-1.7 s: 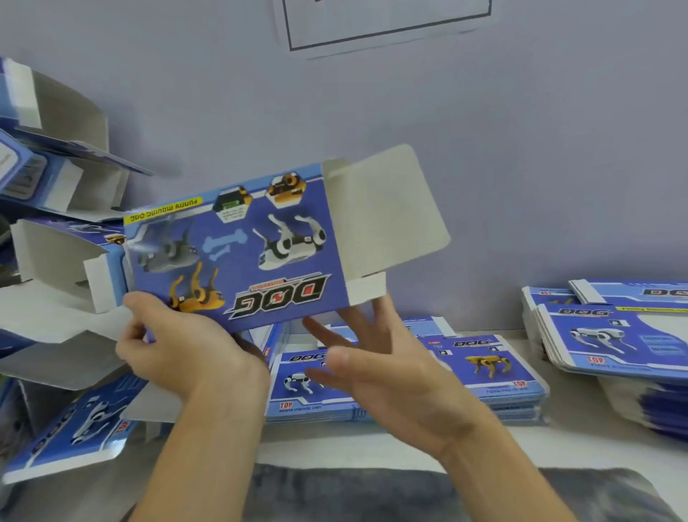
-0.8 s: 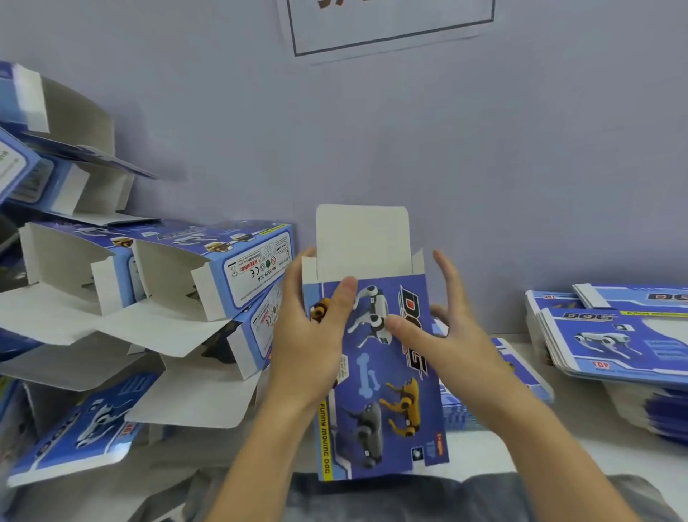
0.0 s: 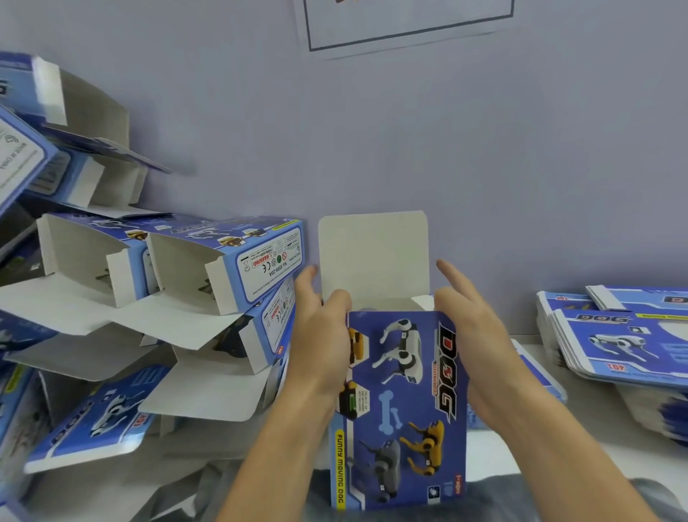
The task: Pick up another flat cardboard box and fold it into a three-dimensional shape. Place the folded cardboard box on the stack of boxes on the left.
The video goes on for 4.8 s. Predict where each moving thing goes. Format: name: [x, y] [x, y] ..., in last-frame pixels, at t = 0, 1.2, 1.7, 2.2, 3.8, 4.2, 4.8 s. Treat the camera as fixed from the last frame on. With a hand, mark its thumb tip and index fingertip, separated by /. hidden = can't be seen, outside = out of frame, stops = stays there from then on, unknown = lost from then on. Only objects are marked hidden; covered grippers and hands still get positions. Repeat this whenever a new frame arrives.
blue robot dog cardboard box: [400, 398] [397, 399] [425, 387] [454, 435] [319, 243] [290, 183] [195, 207]
left hand: [343, 293]/[333, 256] [320, 280]/[347, 291] [326, 259]/[336, 267] [368, 303]/[377, 295] [305, 232]/[357, 248] [279, 200]/[295, 191] [142, 147]/[128, 147]
right hand: [423, 294]/[424, 261] [453, 292]/[419, 296] [427, 290]/[405, 303] [427, 300]/[420, 288] [414, 315]/[463, 280] [450, 332]/[452, 290] [415, 346]/[419, 318]

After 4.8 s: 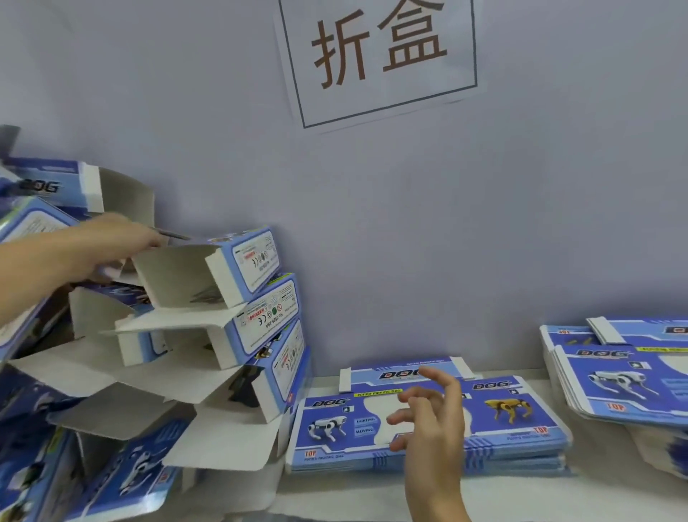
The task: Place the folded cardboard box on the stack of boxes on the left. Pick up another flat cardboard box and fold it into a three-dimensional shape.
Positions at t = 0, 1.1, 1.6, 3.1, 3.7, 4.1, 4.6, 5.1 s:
blue robot dog cardboard box: [210, 271] [192, 277] stops
blue robot dog cardboard box: [419, 417] [424, 413] [420, 409] [401, 367] [386, 359] [387, 368] [385, 397] [399, 401]
left hand: [164, 227]/[153, 226] [423, 406]/[407, 387] [408, 441]/[401, 437] [331, 330]/[339, 334] [359, 338]/[345, 308] [349, 325]/[297, 294] [387, 338]/[298, 251] [406, 349]/[332, 280]
right hand: [414, 392]/[414, 366] [411, 434]/[409, 407] [437, 396]/[435, 382] [472, 315]/[461, 314] [437, 324]/[442, 302] [468, 305]/[452, 303] [451, 282]/[447, 328] [468, 265]/[471, 298]

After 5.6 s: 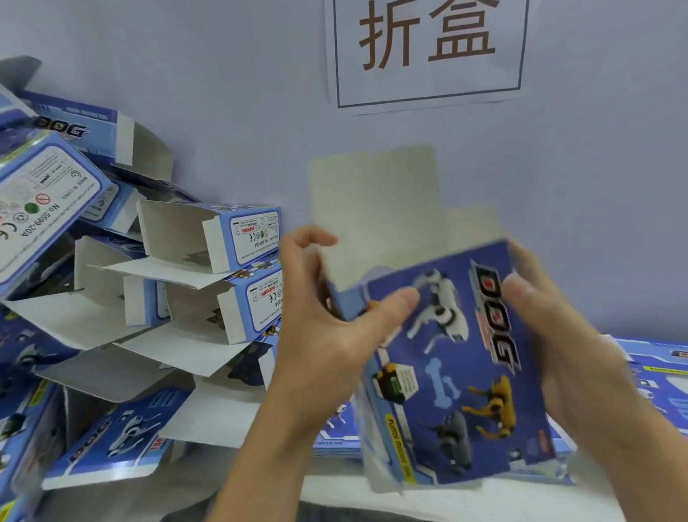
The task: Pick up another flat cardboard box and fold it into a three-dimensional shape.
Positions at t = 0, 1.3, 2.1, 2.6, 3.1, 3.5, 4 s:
blue robot dog cardboard box: [443, 361] [420, 362] [430, 376] [428, 386] [428, 390] [427, 384] [402, 382]
left hand: [416, 300]/[349, 252] [418, 278]/[341, 240] [409, 278]/[395, 273] [371, 288]/[388, 284] [366, 292]/[361, 228] [347, 286]/[383, 283] [311, 281]/[349, 272]
right hand: [504, 291]/[474, 231] [450, 310]/[472, 255] [474, 284]/[449, 297] [476, 292]/[473, 267] [473, 301]/[456, 242] [462, 304]/[464, 298] [478, 306]/[438, 283]

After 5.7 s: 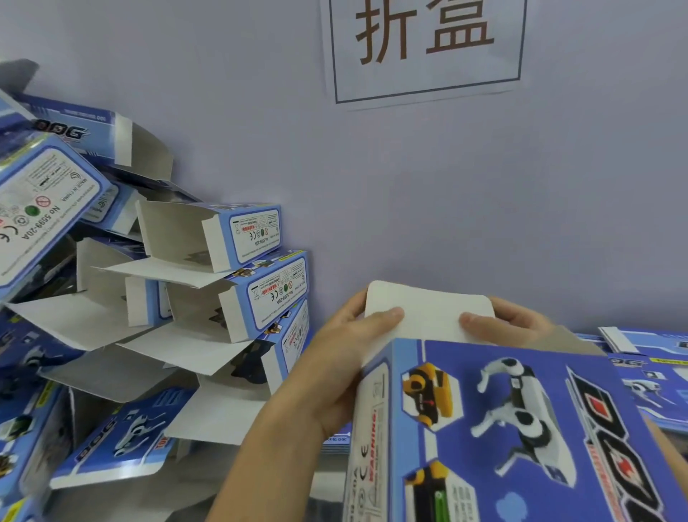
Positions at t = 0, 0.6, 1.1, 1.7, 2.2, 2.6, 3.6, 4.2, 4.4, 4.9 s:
blue robot dog cardboard box: [505, 452] [505, 464] [493, 440] [495, 335] [440, 380] [444, 375] [422, 377] [423, 375] [423, 375] [431, 374]
left hand: [408, 314]/[412, 305] [401, 312]/[406, 302] [363, 298]/[359, 286] [366, 281]/[360, 269] [435, 275]/[396, 228] [432, 264]/[401, 280] [350, 256]/[381, 263] [389, 258]/[383, 260] [392, 266]/[391, 263] [391, 260]/[415, 280]
right hand: [458, 321]/[445, 314] [453, 316]/[442, 306] [505, 307]/[423, 297] [569, 264]/[542, 254] [481, 299]/[465, 243] [504, 248]/[440, 265] [507, 268]/[435, 272] [445, 279]/[448, 264] [464, 283]/[448, 275] [478, 304]/[458, 296]

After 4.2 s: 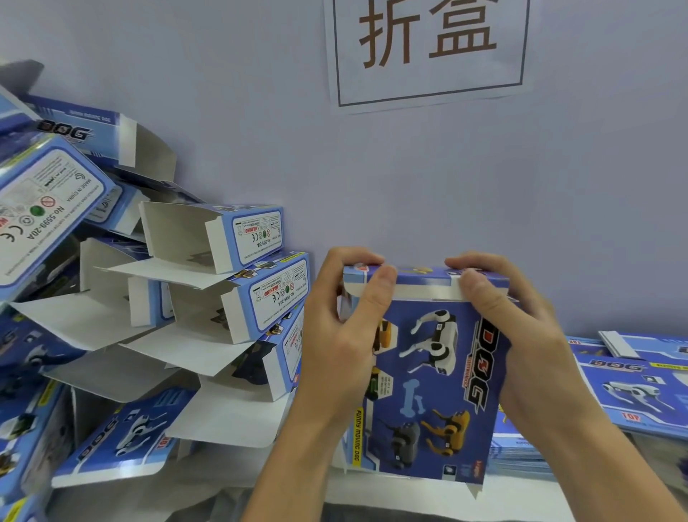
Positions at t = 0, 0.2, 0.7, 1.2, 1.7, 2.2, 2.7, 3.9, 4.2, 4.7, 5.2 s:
blue robot dog cardboard box: [425, 379] [424, 379] [432, 378] [430, 377] [435, 377] [436, 378] [425, 355] [383, 373] [424, 386] [421, 403] [419, 435]
left hand: [392, 262]/[385, 264] [394, 270]/[394, 267] [394, 264]/[417, 284] [431, 318]/[417, 286] [449, 332]/[436, 292] [434, 309]/[421, 288] [386, 246]/[392, 255] [339, 269]/[328, 265] [394, 296]/[374, 255] [388, 282]/[378, 263] [368, 325]/[373, 304]
right hand: [447, 283]/[450, 269] [466, 287]/[450, 279] [480, 309]/[460, 300] [476, 314]/[463, 260] [480, 330]/[457, 296] [455, 308]/[459, 244] [479, 279]/[470, 220] [441, 350]/[437, 284] [457, 297]/[474, 243] [453, 283]/[431, 257] [449, 330]/[443, 330]

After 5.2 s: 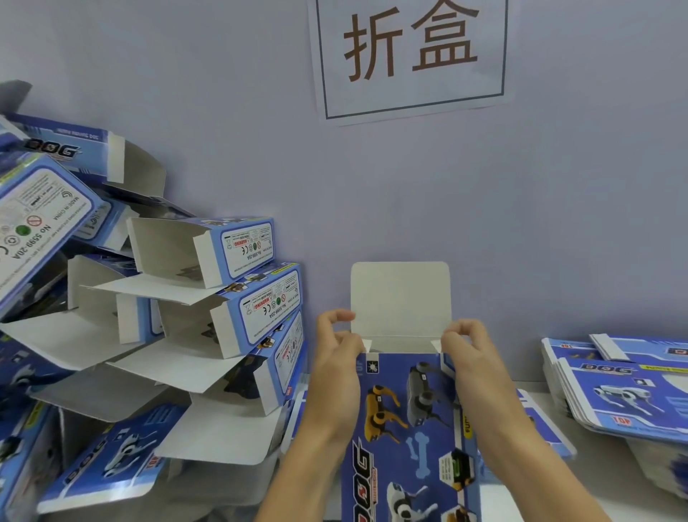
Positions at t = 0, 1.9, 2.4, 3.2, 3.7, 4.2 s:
blue robot dog cardboard box: [411, 447] [437, 467] [429, 472] [445, 435] [436, 306] [355, 298]
left hand: [358, 336]/[362, 315] [393, 362]/[402, 345] [391, 366]/[389, 338] [358, 322]/[368, 323] [371, 319]/[344, 336] [349, 307]/[316, 297]
right hand: [439, 339]/[432, 339] [437, 352]/[428, 347] [428, 356]/[425, 344] [482, 340]/[493, 309] [548, 344]/[601, 337] [452, 340]/[446, 314]

